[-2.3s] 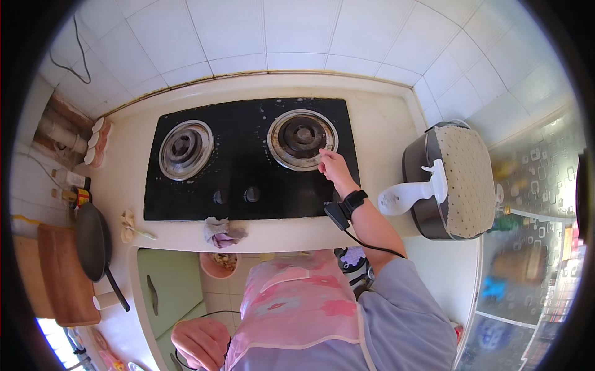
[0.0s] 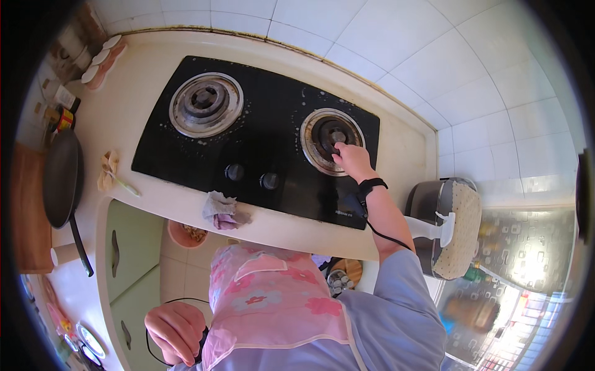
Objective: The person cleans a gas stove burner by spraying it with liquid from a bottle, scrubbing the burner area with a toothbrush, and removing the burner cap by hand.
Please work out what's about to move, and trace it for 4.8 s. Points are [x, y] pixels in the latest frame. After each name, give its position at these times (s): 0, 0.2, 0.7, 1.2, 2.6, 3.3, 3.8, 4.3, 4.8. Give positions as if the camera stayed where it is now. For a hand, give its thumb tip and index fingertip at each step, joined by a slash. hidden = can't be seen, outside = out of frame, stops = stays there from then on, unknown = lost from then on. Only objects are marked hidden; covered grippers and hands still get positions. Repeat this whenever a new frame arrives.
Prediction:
white spray bottle: [420, 228] [420, 228] [420, 228] [420, 228] [408, 230] [406, 232] [410, 230] [393, 236] [374, 251]
left hand: [185, 356]/[194, 360] [186, 358]/[191, 356] [186, 353]/[191, 354] [182, 308]/[184, 309] [293, 164]/[298, 149] [306, 126]/[307, 113] [303, 125]/[303, 112] [260, 160]/[267, 136] [302, 145]/[301, 141]
right hand: [334, 156]/[338, 150] [334, 156]/[338, 150] [320, 142]/[317, 134] [382, 174]/[379, 170] [431, 221]/[434, 216] [423, 228]/[427, 221] [429, 226]/[437, 216] [396, 226]/[399, 204] [377, 239]/[380, 219]

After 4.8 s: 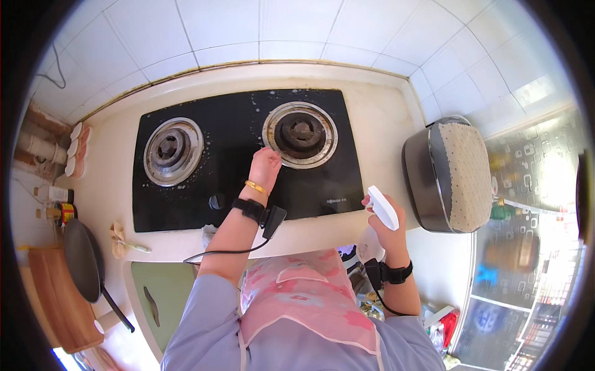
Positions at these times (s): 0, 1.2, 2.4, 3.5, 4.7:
white spray bottle: [374, 232] [341, 194] [301, 176] [310, 162] [349, 156]
left hand: [272, 151]/[272, 147] [229, 165]/[223, 152] [211, 247]/[206, 229] [228, 251]/[223, 240] [221, 249]/[219, 240]
right hand: [372, 218]/[369, 196] [330, 195]/[331, 185] [295, 170]/[300, 161] [299, 129]/[302, 128] [336, 125]/[336, 126]

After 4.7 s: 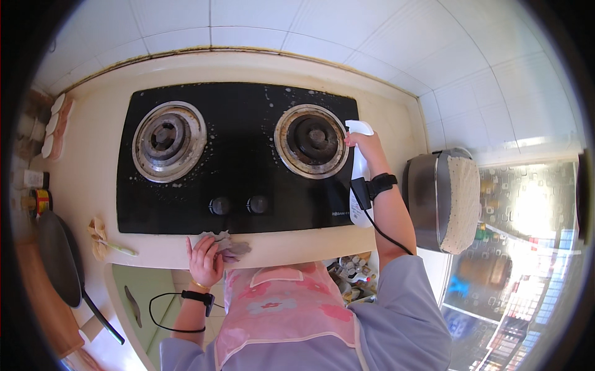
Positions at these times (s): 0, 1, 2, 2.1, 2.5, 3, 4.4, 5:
white spray bottle: [360, 172] [370, 195] [367, 202] [366, 203] [360, 210] [353, 211] [412, 235] [412, 235]
left hand: [217, 254]/[216, 246] [208, 250]/[207, 241] [209, 249]/[208, 240] [209, 249]/[209, 241] [210, 250]/[209, 241] [212, 249]/[211, 241] [221, 253]/[213, 241] [151, 247]/[134, 247]
right hand: [349, 136]/[348, 137] [359, 156]/[357, 156] [353, 171]/[352, 172] [351, 172]/[349, 168] [342, 182]/[340, 174] [336, 185]/[336, 178] [423, 240]/[438, 244] [362, 258]/[378, 249]

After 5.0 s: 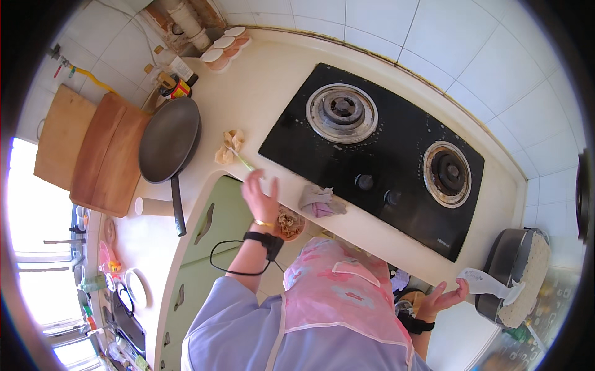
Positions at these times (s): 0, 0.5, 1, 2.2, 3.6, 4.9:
green and white toothbrush: [242, 160] [241, 162] [336, 182] [371, 129] [377, 115] [369, 91]
left hand: [278, 181]/[263, 171] [249, 165]/[243, 172] [339, 208]/[335, 206] [277, 178]/[268, 164] [276, 182]/[272, 168] [281, 183]/[277, 169]
right hand: [444, 283]/[460, 280] [427, 276]/[439, 269] [383, 233]/[385, 223] [375, 152]/[376, 136] [394, 136]/[385, 121] [391, 93]/[375, 89]

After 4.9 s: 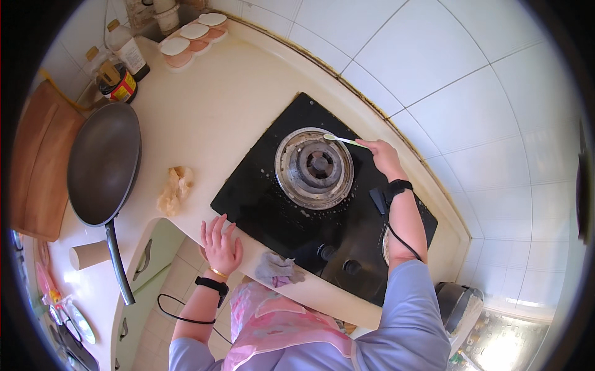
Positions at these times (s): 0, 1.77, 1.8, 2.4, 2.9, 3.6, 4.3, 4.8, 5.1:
green and white toothbrush: [351, 142] [311, 189] [313, 193] [329, 214] [391, 264] [391, 251] [391, 272] stops
left hand: [235, 239]/[233, 224] [239, 236]/[237, 223] [239, 236]/[237, 223] [232, 233]/[231, 219] [223, 228]/[222, 215] [220, 224]/[219, 210] [220, 226]/[216, 211] [218, 221]/[215, 207] [217, 219]/[213, 205]
right hand: [372, 149]/[357, 140] [326, 222]/[319, 196] [328, 225]/[320, 200] [337, 237]/[335, 217] [392, 285]/[397, 269] [390, 275]/[395, 259] [390, 294]/[396, 279] [386, 291]/[397, 278] [384, 286]/[395, 276]

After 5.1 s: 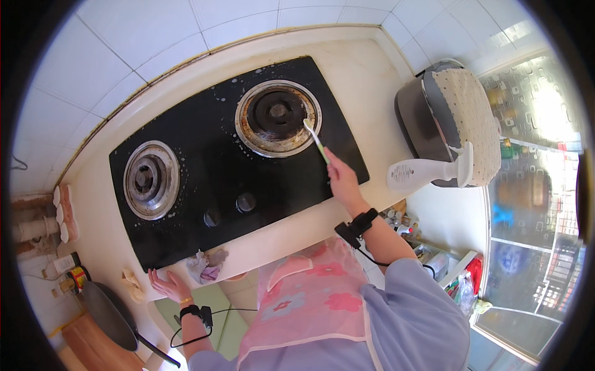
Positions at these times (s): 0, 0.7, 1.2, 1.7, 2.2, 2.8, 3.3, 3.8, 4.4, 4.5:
green and white toothbrush: [319, 144] [317, 143] [312, 149] [300, 95] [298, 87] [292, 82] [311, 86] [324, 101] [327, 110] [323, 95]
right hand: [330, 168]/[326, 148] [316, 165]/[321, 147] [318, 179]/[319, 154] [322, 104]/[307, 95] [329, 85]/[306, 84] [320, 76]/[298, 79] [339, 83]/[319, 84] [350, 110]/[330, 101] [352, 126]/[334, 112] [345, 113]/[330, 97]

